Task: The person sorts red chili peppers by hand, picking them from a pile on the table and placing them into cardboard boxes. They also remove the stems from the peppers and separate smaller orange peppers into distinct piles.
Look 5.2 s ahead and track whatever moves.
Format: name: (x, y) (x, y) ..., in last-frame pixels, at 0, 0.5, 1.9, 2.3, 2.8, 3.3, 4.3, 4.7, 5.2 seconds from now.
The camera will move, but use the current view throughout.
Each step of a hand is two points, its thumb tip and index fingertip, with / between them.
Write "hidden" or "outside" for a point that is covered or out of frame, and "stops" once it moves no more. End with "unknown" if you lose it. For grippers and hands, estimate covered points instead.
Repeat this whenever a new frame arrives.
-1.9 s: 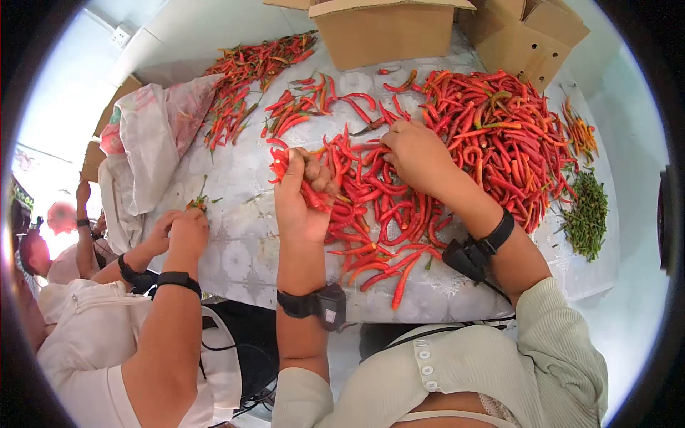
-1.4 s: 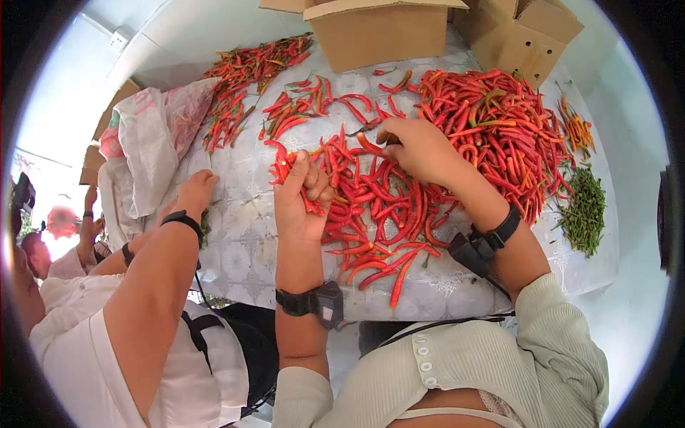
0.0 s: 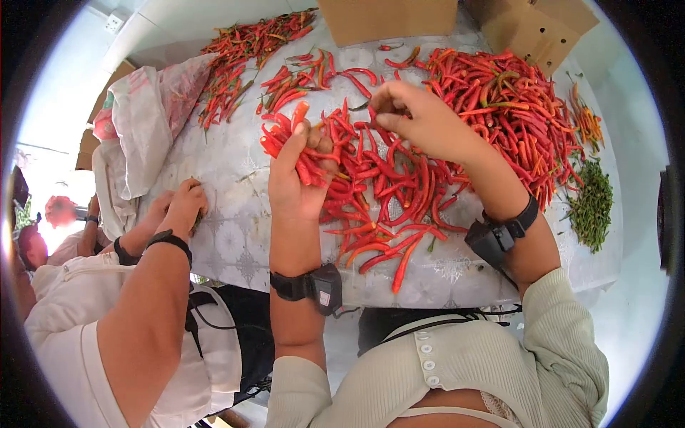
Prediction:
bunch of red chili peppers: (292, 144) (322, 144) (294, 148) (292, 146) (311, 139) (300, 146) (285, 146) (297, 143) (313, 137)
left hand: (295, 131)/(303, 119) (342, 141)/(343, 119) (296, 130)/(299, 124) (297, 130)/(300, 124) (333, 130)/(319, 107) (311, 134)/(315, 126) (301, 135)/(298, 125) (320, 134)/(305, 110) (347, 131)/(322, 108)
right hand: (377, 123)/(371, 106) (362, 127)/(367, 115) (404, 126)/(404, 117) (399, 133)/(394, 124) (356, 131)/(355, 133) (385, 148)/(376, 142) (373, 149)/(360, 139) (367, 132)/(371, 125) (369, 134)/(364, 126)

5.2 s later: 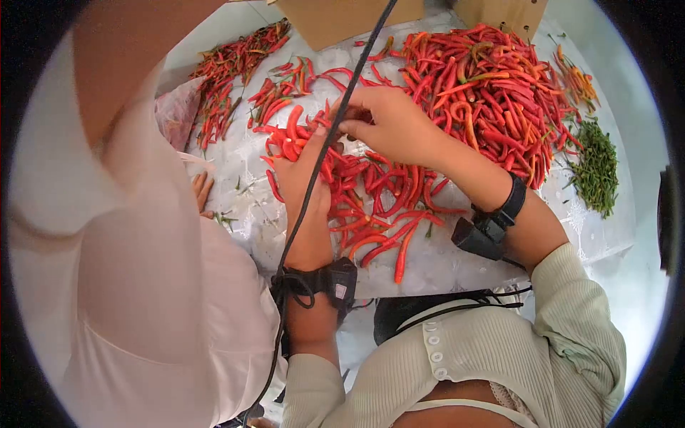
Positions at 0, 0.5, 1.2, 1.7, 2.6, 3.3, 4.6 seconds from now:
bunch of red chili peppers: (295, 142) (275, 152) (243, 169) (241, 169) (295, 142) (250, 162) (252, 164)
left hand: (325, 132)/(301, 113) (289, 135)/(272, 132) (248, 148)/(243, 150) (252, 147)/(230, 142) (327, 138)/(302, 114) (259, 143)/(254, 137) (262, 145)/(250, 138)
right hand: (344, 131)/(339, 123) (363, 147)/(362, 139) (344, 198)/(338, 186) (375, 128)/(368, 120) (333, 136)/(330, 132) (328, 148)/(331, 137) (335, 125)/(340, 114)

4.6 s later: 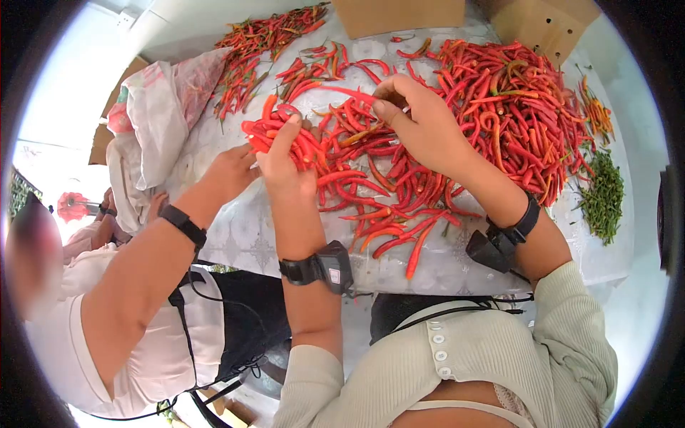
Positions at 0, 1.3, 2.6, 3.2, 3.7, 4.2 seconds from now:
bunch of red chili peppers: (280, 136) (319, 127) (256, 153) (270, 149) (264, 151) (271, 147)
left hand: (295, 119)/(282, 109) (350, 123)/(323, 89) (262, 141)/(249, 125) (271, 136)/(266, 118) (259, 140)/(259, 120) (268, 140)/(270, 120)
right hand: (376, 110)/(381, 101) (361, 127)/(365, 131) (359, 162)/(342, 149) (406, 91)/(410, 81) (380, 112)/(376, 101) (381, 148)/(381, 132)

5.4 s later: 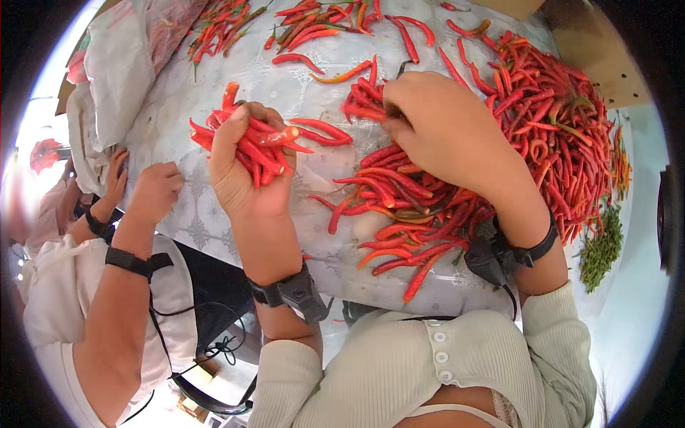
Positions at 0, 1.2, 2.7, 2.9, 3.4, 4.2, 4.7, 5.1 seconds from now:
bunch of red chili peppers: (246, 139) (238, 142) (498, 126) (521, 82) hidden hidden hidden hidden
left hand: (238, 119)/(237, 89) (233, 117)/(234, 98) (568, 185)/outside unknown
right hand: (390, 123)/(401, 108) (336, 135)/(355, 121) (543, 174)/(578, 169) (492, 205)/(518, 182) (423, 225)/(432, 190) (483, 204)/(495, 150) (456, 193)/(441, 155) (450, 138)/(462, 110)

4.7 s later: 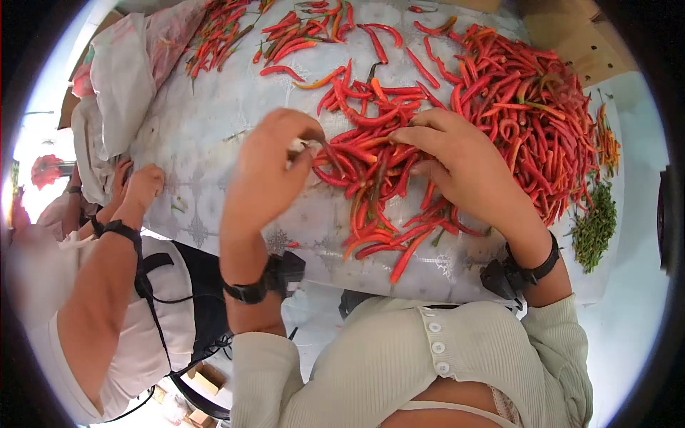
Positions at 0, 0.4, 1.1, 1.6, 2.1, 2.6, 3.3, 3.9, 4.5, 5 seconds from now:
small bunch of red chili peppers: hidden hidden hidden (367, 93) (349, 89) (282, 98) (298, 84) (313, 94) (314, 88) (313, 82)
left hand: (311, 154)/(316, 123) (342, 73)/(332, 55) (298, 76)/(291, 54) (310, 108)/(310, 100) (322, 86)/(327, 70) (298, 96)/(290, 97) (314, 82)/(314, 85) (304, 74)/(322, 82) (329, 83)/(338, 87) (316, 76)/(328, 70)
right hand: (425, 172)/(404, 137) (409, 120)/(417, 95) (383, 47)/(385, 32) (381, 97)/(376, 84) (376, 108)/(372, 85) (412, 129)/(404, 119) (395, 97)/(402, 86) (414, 87)/(411, 77) (383, 80)/(377, 84) (426, 106)/(424, 90)

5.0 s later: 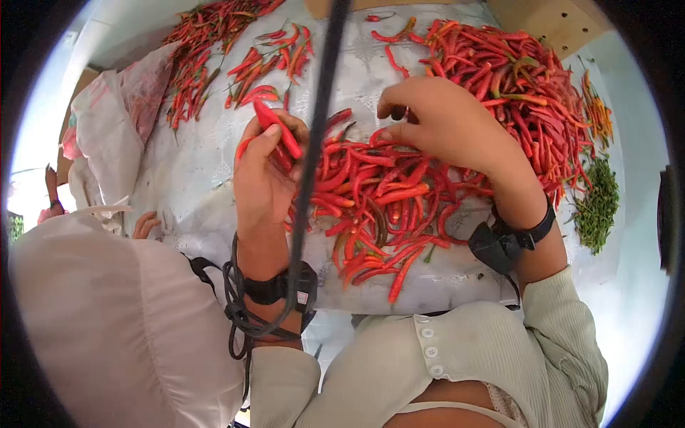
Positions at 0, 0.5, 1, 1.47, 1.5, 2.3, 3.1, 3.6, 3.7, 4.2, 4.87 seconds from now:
small bunch of red chili peppers: (274, 134) (291, 145) (305, 139) (269, 148) (266, 146) (256, 155) (287, 155) (262, 162) (261, 162) (265, 158) (276, 157)
left hand: (275, 128)/(287, 117) (291, 127)/(298, 119) (330, 139)/(325, 132) (279, 126)/(288, 121) (279, 126)/(287, 122) (246, 132)/(265, 126) (301, 166)/(290, 155) (275, 147)/(282, 143) (274, 149)/(283, 145) (265, 138)/(287, 144) (283, 144)/(301, 147)
right hand: (393, 129)/(389, 112) (378, 134)/(378, 122) (340, 127)/(335, 124) (408, 140)/(406, 129) (406, 139)/(405, 128) (387, 160)/(390, 141) (394, 185)/(372, 148) (365, 119)/(358, 100) (359, 112)/(349, 110) (360, 103)/(342, 115) (355, 107)/(342, 108)

